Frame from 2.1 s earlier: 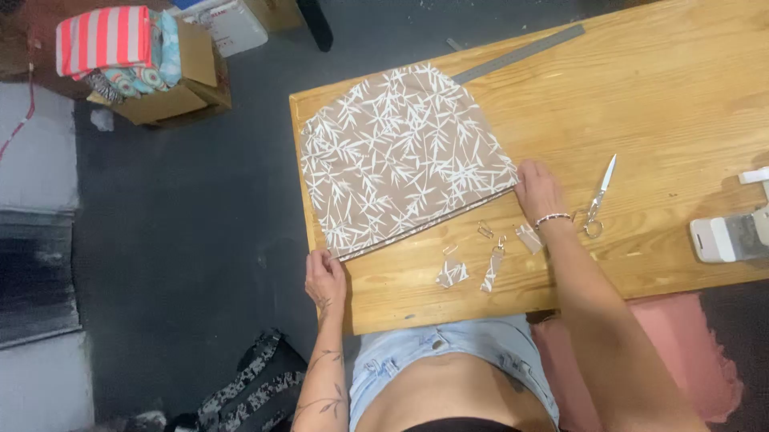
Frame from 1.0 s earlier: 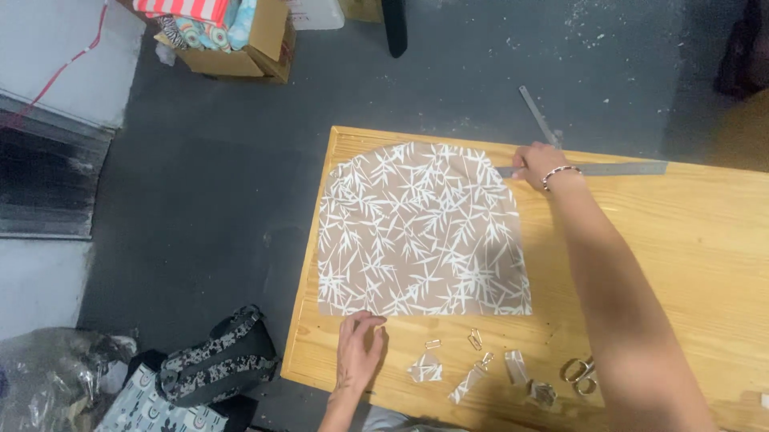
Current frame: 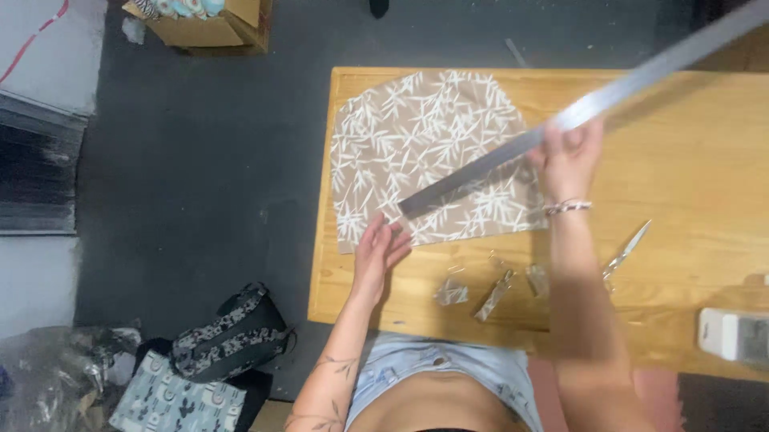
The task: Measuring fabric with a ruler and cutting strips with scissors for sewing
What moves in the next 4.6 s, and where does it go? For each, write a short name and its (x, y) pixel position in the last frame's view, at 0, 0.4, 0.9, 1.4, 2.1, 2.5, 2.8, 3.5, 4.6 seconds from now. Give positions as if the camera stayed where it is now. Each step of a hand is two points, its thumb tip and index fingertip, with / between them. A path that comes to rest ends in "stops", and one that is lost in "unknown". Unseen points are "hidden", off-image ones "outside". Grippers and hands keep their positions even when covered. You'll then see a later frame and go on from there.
long steel ruler: (574, 115) (496, 221) (494, 220) (494, 220) (494, 220) (494, 220) (494, 220) (496, 220) (485, 235)
left hand: (388, 227)/(382, 216) (347, 244)/(343, 234) (344, 247)/(335, 243) (337, 247)/(335, 243) (341, 243)/(335, 241) (334, 237)/(329, 236) (341, 233)/(337, 234) (353, 248)/(349, 239) (333, 248)/(326, 239)
right hand: (550, 122)/(580, 110) (471, 216)/(479, 220) (535, 217)/(542, 217) (542, 217)/(543, 216) (534, 222)/(540, 221) (531, 224)/(538, 219) (533, 219)/(539, 219) (555, 195)/(555, 204) (548, 225)/(551, 237)

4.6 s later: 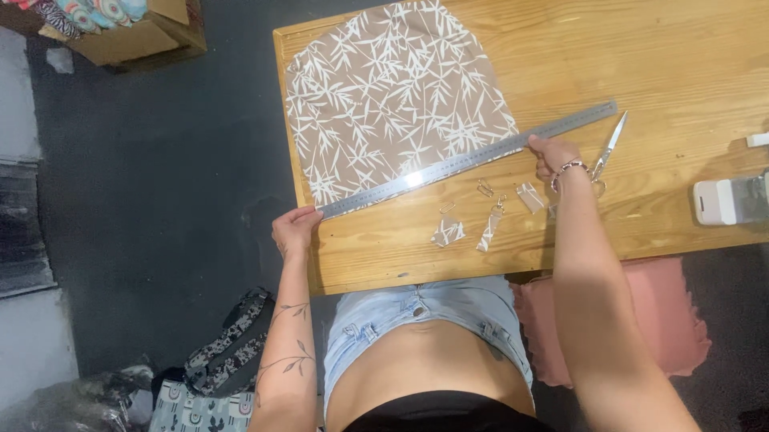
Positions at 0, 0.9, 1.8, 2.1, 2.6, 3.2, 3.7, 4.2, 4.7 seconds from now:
left hand: (319, 216)/(309, 208) (320, 218)/(311, 211) (324, 216)/(315, 211) (324, 217)/(314, 211) (324, 216)/(313, 211) (315, 218)/(314, 215) (381, 241)/(385, 237) (396, 255)/(400, 252) (396, 261)/(400, 256)
right hand: (530, 136)/(535, 148) (531, 144)/(541, 156) (528, 137)/(534, 144) (522, 140)/(529, 149) (525, 138)/(529, 148) (536, 135)/(539, 150) (537, 157)/(533, 165) (561, 199)/(562, 200) (543, 203)/(545, 198)

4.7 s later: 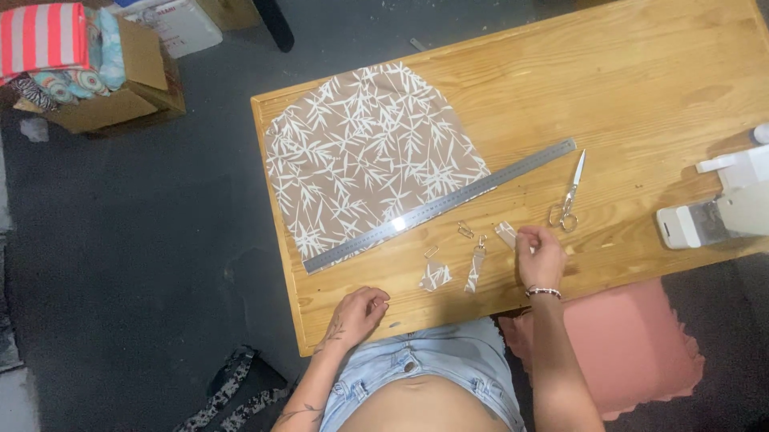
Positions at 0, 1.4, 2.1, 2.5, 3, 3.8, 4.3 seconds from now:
small folded fabric tab with metal ring: hidden (534, 243) (404, 280) (386, 286) (376, 262) (375, 260) (371, 255)
left hand: (384, 307)/(388, 302) (402, 312)/(404, 302) (405, 293)/(394, 273) (381, 283)/(378, 275) (374, 266)/(366, 260) (371, 265)/(366, 260) (367, 259)/(359, 259)
right hand: (520, 237)/(521, 232) (532, 243)/(537, 247) (414, 280)/(416, 270) (386, 281)/(387, 273) (377, 258)/(381, 255) (377, 260)/(380, 251) (375, 254)/(378, 248)

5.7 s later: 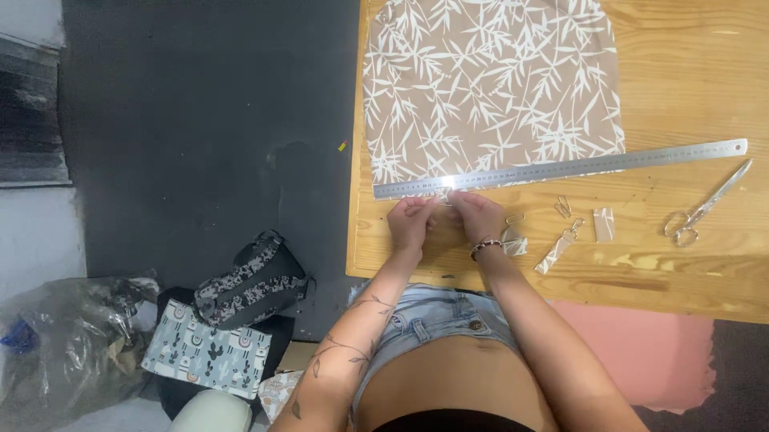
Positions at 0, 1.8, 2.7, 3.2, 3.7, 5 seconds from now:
small folded fabric tab with metal ring: (445, 197) (459, 258) (461, 243) (462, 233) (471, 239) (460, 229)
left hand: (439, 199)/(426, 204) (462, 250)/(464, 253) unknown
right hand: (442, 197)/(453, 193) (458, 253)/(463, 244) unknown

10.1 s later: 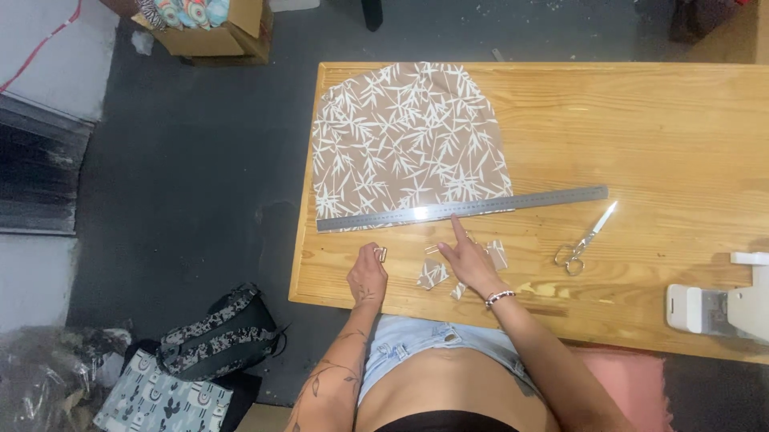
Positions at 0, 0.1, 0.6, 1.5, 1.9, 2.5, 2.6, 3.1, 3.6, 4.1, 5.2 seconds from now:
small folded fabric tab with metal ring: (381, 254) (380, 253) (379, 252) (380, 252) (380, 252) (380, 253) (381, 253) (363, 265) (347, 272) (340, 278) (339, 278)
left hand: (379, 250)/(378, 248) (378, 250)/(378, 249) (378, 250)/(377, 249) (378, 250)/(377, 248) (379, 249)/(378, 247) (377, 251)/(355, 225) (377, 251)/(354, 226) (362, 261)/(337, 224) (347, 267)/(340, 227) (341, 275)/(329, 228) (341, 273)/(332, 228)

